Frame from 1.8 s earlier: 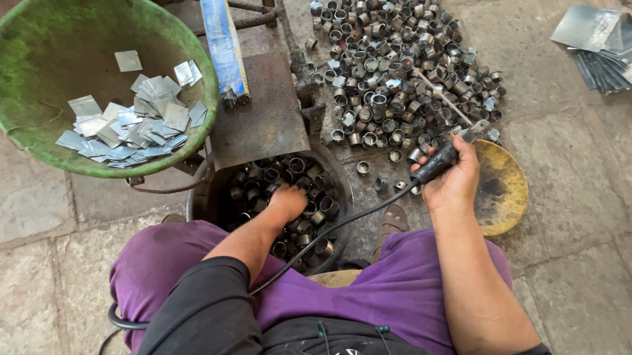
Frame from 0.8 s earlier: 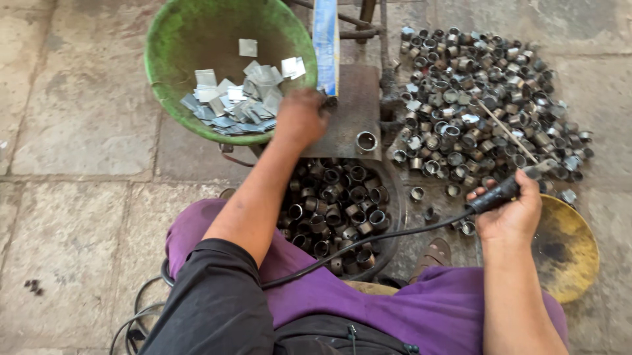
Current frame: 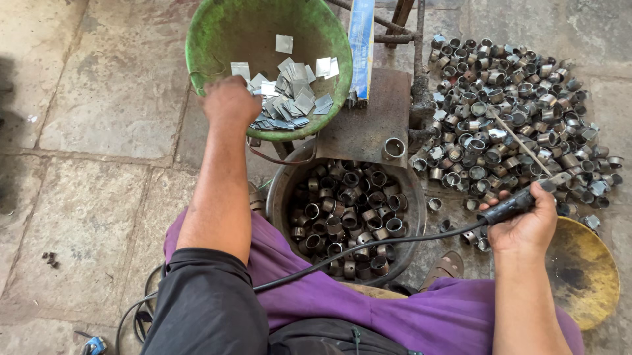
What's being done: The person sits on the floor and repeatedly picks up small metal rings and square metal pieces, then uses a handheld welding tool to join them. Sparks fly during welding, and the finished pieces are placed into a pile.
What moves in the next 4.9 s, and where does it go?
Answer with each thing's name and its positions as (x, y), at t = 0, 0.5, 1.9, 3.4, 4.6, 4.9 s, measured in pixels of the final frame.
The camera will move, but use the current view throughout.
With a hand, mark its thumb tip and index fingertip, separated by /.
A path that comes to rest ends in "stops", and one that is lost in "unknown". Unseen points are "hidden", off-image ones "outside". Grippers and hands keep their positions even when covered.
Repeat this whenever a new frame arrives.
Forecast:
black welding electrode holder with rod: (519, 201) (516, 199) (512, 201) (493, 198) (458, 198) (448, 198)
left hand: (260, 99)/(237, 86) (284, 106)/(257, 92) (283, 109)/(303, 82) (392, 158)/(385, 142) (385, 158)/(386, 134) (384, 158)/(383, 150)
right hand: (537, 186)/(525, 187) (530, 182)/(515, 186) (525, 186)/(515, 188) (487, 190)/(492, 188) (428, 206)/(463, 185) (421, 211)/(456, 184)

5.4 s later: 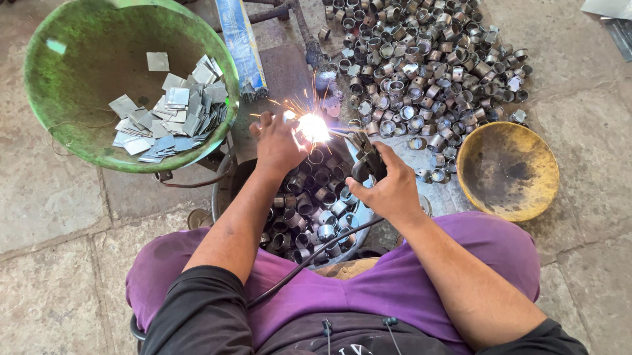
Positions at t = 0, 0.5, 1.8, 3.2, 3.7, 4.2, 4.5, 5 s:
black welding electrode holder with rod: (368, 160) (369, 161) (349, 164) (441, 145) (457, 139) (481, 142) (471, 139) (468, 141)
short steel ring: hidden hidden hidden hidden hidden hidden (345, 200) (357, 172)
left hand: (308, 142)/(298, 129) (304, 135)/(298, 117) (260, 90)/(252, 78) (307, 140)/(319, 103) (311, 186)/(321, 163) (343, 208)/(342, 194) (354, 227)/(352, 214) (362, 181)/(354, 166)
right hand: (349, 182)/(369, 145) (350, 179)/(365, 147) (328, 183)/(353, 144) (449, 123)/(439, 133) (471, 122)/(458, 129) (507, 121)/(481, 128) (488, 122)/(471, 128) (484, 123)/(468, 129)

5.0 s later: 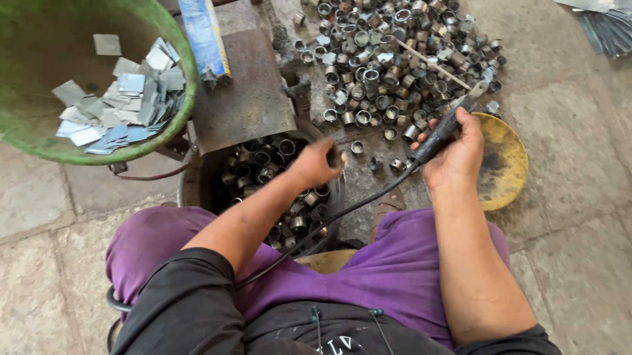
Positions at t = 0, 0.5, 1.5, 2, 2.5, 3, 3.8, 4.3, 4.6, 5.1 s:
black welding electrode holder with rod: (447, 127) (436, 126) (428, 129) (418, 133) (409, 136) (394, 133) (347, 156) stops
short steel ring: (337, 158) (270, 121) stops
small square metal plate: hidden hidden hidden (237, 100) (273, 123) (276, 120) (277, 119) (276, 120) (274, 119) (271, 118)
left hand: (341, 168)/(334, 152) (271, 134)/(275, 115) (162, 99)/(131, 101) (247, 108)/(240, 92) (280, 132)/(269, 104) (278, 134)/(265, 99) (278, 135)/(273, 121) (277, 136)/(272, 121) (276, 133)/(270, 113) (277, 131)/(266, 111)
right hand: (464, 109)/(448, 115) (449, 110)/(434, 116) (438, 113)/(427, 119) (424, 119)/(416, 123) (411, 122)/(410, 122) (377, 136)/(392, 123) (325, 179)/(348, 145) (323, 179)/(348, 146) (323, 178)/(342, 147) (326, 171)/(346, 135)

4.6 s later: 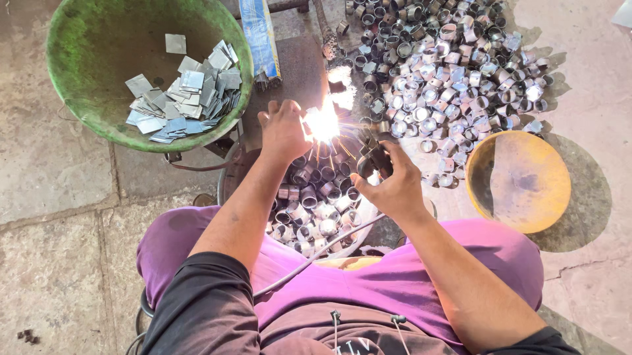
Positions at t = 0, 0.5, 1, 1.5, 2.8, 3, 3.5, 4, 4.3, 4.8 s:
black welding electrode holder with rod: (375, 158) (377, 155) (358, 150) (346, 152) (319, 173) (321, 173) (365, 146) (464, 145) (468, 147) (488, 137)
short steel ring: (311, 121) (311, 121) (311, 121) (311, 121) (311, 121) (311, 121) (316, 120) (320, 120) (318, 120) (381, 116)
small square metal plate: (312, 117) (310, 115) (308, 113) (308, 113) (308, 113) (308, 113) (313, 115) (318, 116) (318, 115) (378, 110)
left hand: (311, 132)/(307, 114) (312, 130)/(303, 112) (269, 84)/(259, 66) (264, 83)/(254, 67) (261, 80)/(247, 66) (259, 78)/(249, 64) (255, 78)/(243, 56) (320, 136)/(326, 91) (323, 132)/(325, 89) (362, 151)/(370, 121)
right hand: (354, 176)/(375, 148) (357, 169)/(380, 136) (337, 172)/(364, 129) (329, 177)/(353, 136) (321, 194)/(322, 160) (323, 194)/(326, 165) (340, 165)/(374, 127) (489, 124)/(466, 127) (476, 127)/(472, 130) (510, 120)/(493, 125)

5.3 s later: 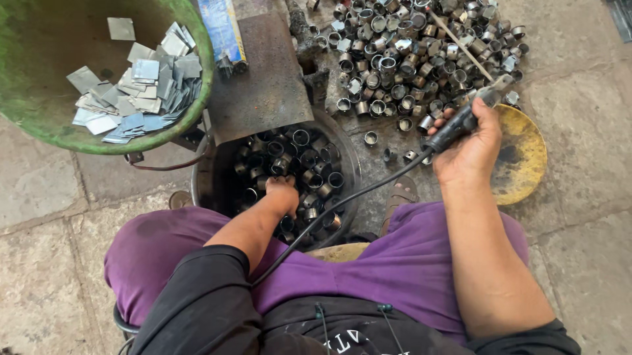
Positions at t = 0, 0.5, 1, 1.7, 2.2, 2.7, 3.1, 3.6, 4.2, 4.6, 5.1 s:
black welding electrode holder with rod: (464, 118) (459, 116) (456, 119) (449, 121) (444, 124) (436, 126) (420, 125) (395, 128) (373, 142) (359, 143) (355, 144)
short steel ring: hidden (329, 142) (291, 107) stops
small square metal plate: hidden hidden hidden hidden (143, 76) (135, 68) (256, 123) (288, 111) (289, 109) stops
left hand: (292, 218)/(292, 196) (332, 156)/(325, 131) (297, 120)/(289, 88) (276, 104)/(267, 81) (175, 84)/(147, 74) (176, 86)/(122, 65) (260, 133)/(250, 121) (294, 123)/(282, 102) (291, 123)/(278, 96) (290, 121)/(284, 111) (290, 121)/(284, 113)
right hand: (483, 101)/(466, 108) (476, 98)/(462, 103) (469, 101)/(458, 104) (455, 105)/(449, 107) (453, 109)/(446, 111) (443, 110)/(436, 110) (421, 114)/(422, 109) (384, 126)/(395, 114) (348, 161)/(379, 127) (340, 167)/(366, 129) (336, 170)/(359, 133)

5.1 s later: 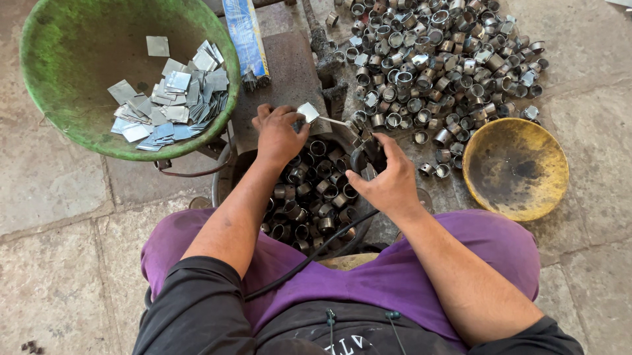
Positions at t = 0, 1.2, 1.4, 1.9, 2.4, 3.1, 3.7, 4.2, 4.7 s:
black welding electrode holder with rod: (368, 149) (385, 140) (373, 144) (349, 147) (345, 148) (436, 129) (449, 132) (473, 129) (492, 128)
left hand: (307, 127)/(302, 120) (306, 128)/(300, 113) (291, 114)/(284, 92) (268, 90)/(255, 70) (267, 87)/(254, 69) (304, 127)/(299, 84) (309, 124)/(306, 81) (332, 209)/(356, 183) (348, 244)/(343, 237)
right hand: (350, 174)/(373, 138) (355, 155)/(392, 121) (345, 161)/(382, 122) (328, 173)/(355, 131) (326, 173)/(352, 131) (444, 103)/(433, 118) (459, 111)/(448, 117) (493, 111)/(473, 120) (522, 111)/(500, 115)

